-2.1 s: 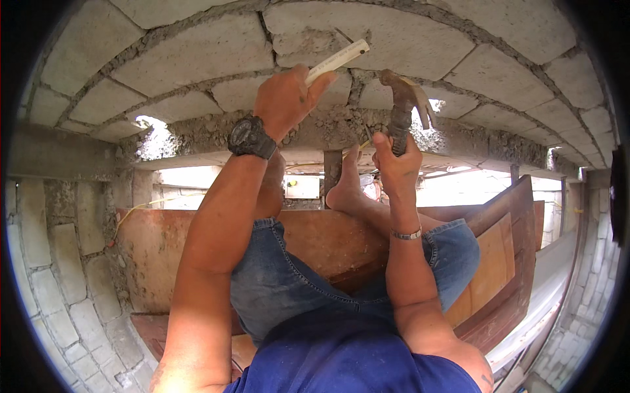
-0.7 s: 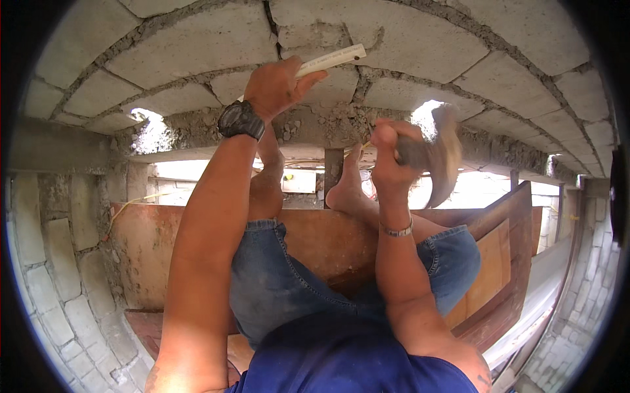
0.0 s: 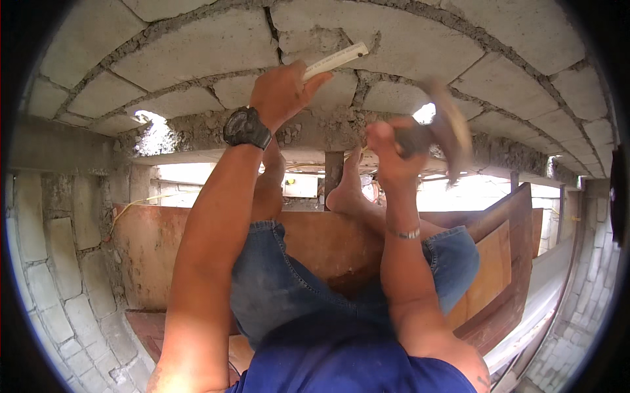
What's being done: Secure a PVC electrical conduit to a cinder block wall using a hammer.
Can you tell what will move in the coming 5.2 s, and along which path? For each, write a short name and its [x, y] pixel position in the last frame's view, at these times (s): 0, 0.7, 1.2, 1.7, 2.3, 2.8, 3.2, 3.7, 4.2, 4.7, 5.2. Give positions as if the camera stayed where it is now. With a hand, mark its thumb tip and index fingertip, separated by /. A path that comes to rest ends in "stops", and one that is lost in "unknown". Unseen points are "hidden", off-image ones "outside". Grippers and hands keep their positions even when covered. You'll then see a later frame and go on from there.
white PVC conduit piece: [330, 63] [338, 57] [341, 56] [345, 72] [346, 63] [343, 63] [333, 61] [329, 67] [329, 60] [339, 58] [336, 57]
claw hammer with dark grip: [423, 136] [416, 98] [460, 134] [403, 123] [405, 138] [408, 136] [376, 103] [379, 101] [391, 164] [403, 117] [398, 92]
left hand: [329, 79]/[298, 83] [341, 73]/[307, 82] [345, 73]/[310, 84] [343, 89]/[313, 92] [346, 81]/[314, 86] [346, 81]/[314, 87] [332, 77]/[308, 80] [329, 80]/[306, 79] [329, 77]/[303, 77] [339, 75]/[310, 84] [340, 71]/[309, 83]
right hand: [374, 118]/[376, 123] [365, 108]/[369, 115] [402, 103]/[397, 112] [379, 147]/[388, 145] [374, 149]/[381, 155] [378, 148]/[386, 156] [370, 119]/[381, 114] [375, 120]/[381, 108] [366, 136]/[377, 126] [378, 112]/[387, 107] [374, 106]/[383, 111]

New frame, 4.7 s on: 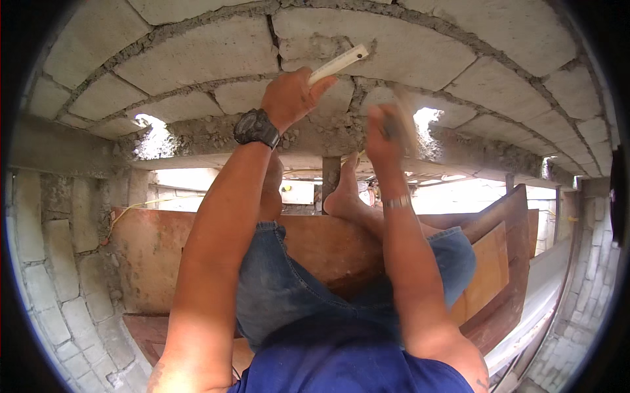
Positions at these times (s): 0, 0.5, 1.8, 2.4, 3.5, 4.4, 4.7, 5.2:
white PVC conduit piece: [334, 66] [331, 65] [304, 103] [347, 74] [341, 67] [329, 64] [339, 69] [335, 70]
claw hammer with dark grip: [396, 122] [390, 98] [410, 130] [422, 143] [403, 116] [376, 101] [405, 119] [386, 104]
left hand: [334, 82]/[306, 91] [334, 78]/[305, 90] [309, 118]/[287, 119] [346, 92]/[319, 96] [341, 84]/[317, 95] [337, 81]/[316, 95] [337, 86]/[312, 92] [336, 86]/[313, 91]
right hand: [371, 117]/[380, 112] [368, 112]/[376, 116] [391, 153]/[396, 158] [393, 154]/[397, 162] [377, 120]/[383, 119] [365, 122]/[372, 128] [377, 124]/[384, 126] [368, 122]/[376, 130]

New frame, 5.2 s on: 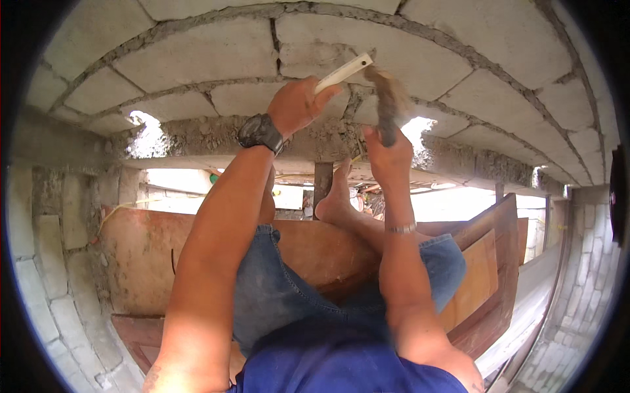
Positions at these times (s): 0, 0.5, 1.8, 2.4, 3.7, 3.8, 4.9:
white PVC conduit piece: [339, 75] [343, 70] [351, 70] [356, 79] [345, 73] [347, 72] [358, 69]
claw hammer with dark grip: [388, 112] [455, 162] [390, 100] [404, 147] [394, 118] [409, 133] [448, 112]
left hand: [339, 91]/[315, 94] [342, 90]/[316, 96] [357, 86]/[327, 96] [355, 97]/[326, 97] [342, 89]/[317, 91] [343, 90]/[318, 91] [362, 87]/[331, 95]
right hand: [369, 128]/[376, 137] [392, 131]/[397, 136] [381, 122]/[388, 132] [379, 160]/[386, 175] [372, 133]/[384, 126] [375, 138]/[386, 130] [406, 119]/[404, 132]

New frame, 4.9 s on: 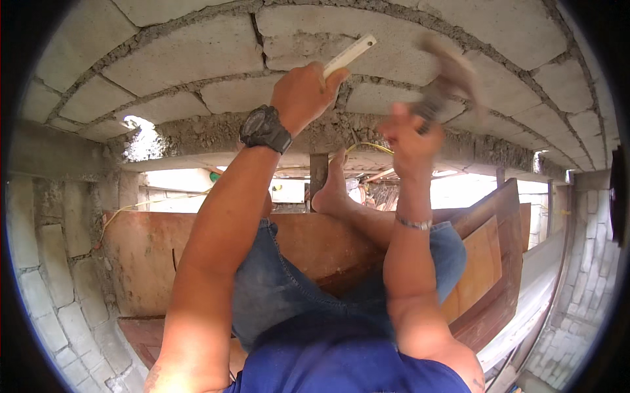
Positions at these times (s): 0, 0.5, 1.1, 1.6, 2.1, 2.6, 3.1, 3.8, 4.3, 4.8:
white PVC conduit piece: [344, 59] [357, 55] [350, 52] [274, 106] [293, 123] [290, 138] [295, 140] [338, 103] [352, 75] [353, 73]
claw hammer with dark grip: [437, 96] [479, 131] [457, 86] [402, 171] [352, 238] [343, 243] [377, 257] [537, 220] [476, 124] [453, 124]
left hand: [348, 76]/[318, 86] [361, 71]/[331, 85] [353, 74]/[326, 86] [274, 117]/[260, 113] [283, 142]/[268, 132] [280, 159]/[268, 144] [282, 163]/[275, 146] [334, 126]/[315, 109] [346, 92]/[326, 90] [348, 89]/[328, 90]
right hand: [394, 106]/[393, 119] [442, 105]/[423, 109] [403, 86]/[402, 109] [385, 197]/[394, 203] [350, 257]/[360, 250] [349, 262]/[360, 254] [366, 281]/[376, 272] [504, 208]/[496, 213] [446, 118]/[443, 122] [418, 125]/[420, 126]

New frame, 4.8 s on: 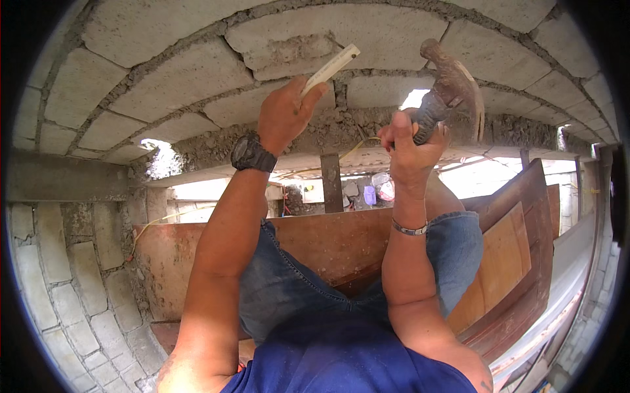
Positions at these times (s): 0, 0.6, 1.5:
white PVC conduit piece: [328, 71] [328, 70] [349, 65]
claw hammer with dark grip: [436, 106] [449, 112] [473, 129]
left hand: [324, 89]/[308, 92] [326, 87]/[309, 91] [352, 85]/[334, 91]
right hand: [394, 114]/[400, 115] [406, 108]/[405, 113] [441, 106]/[428, 118]

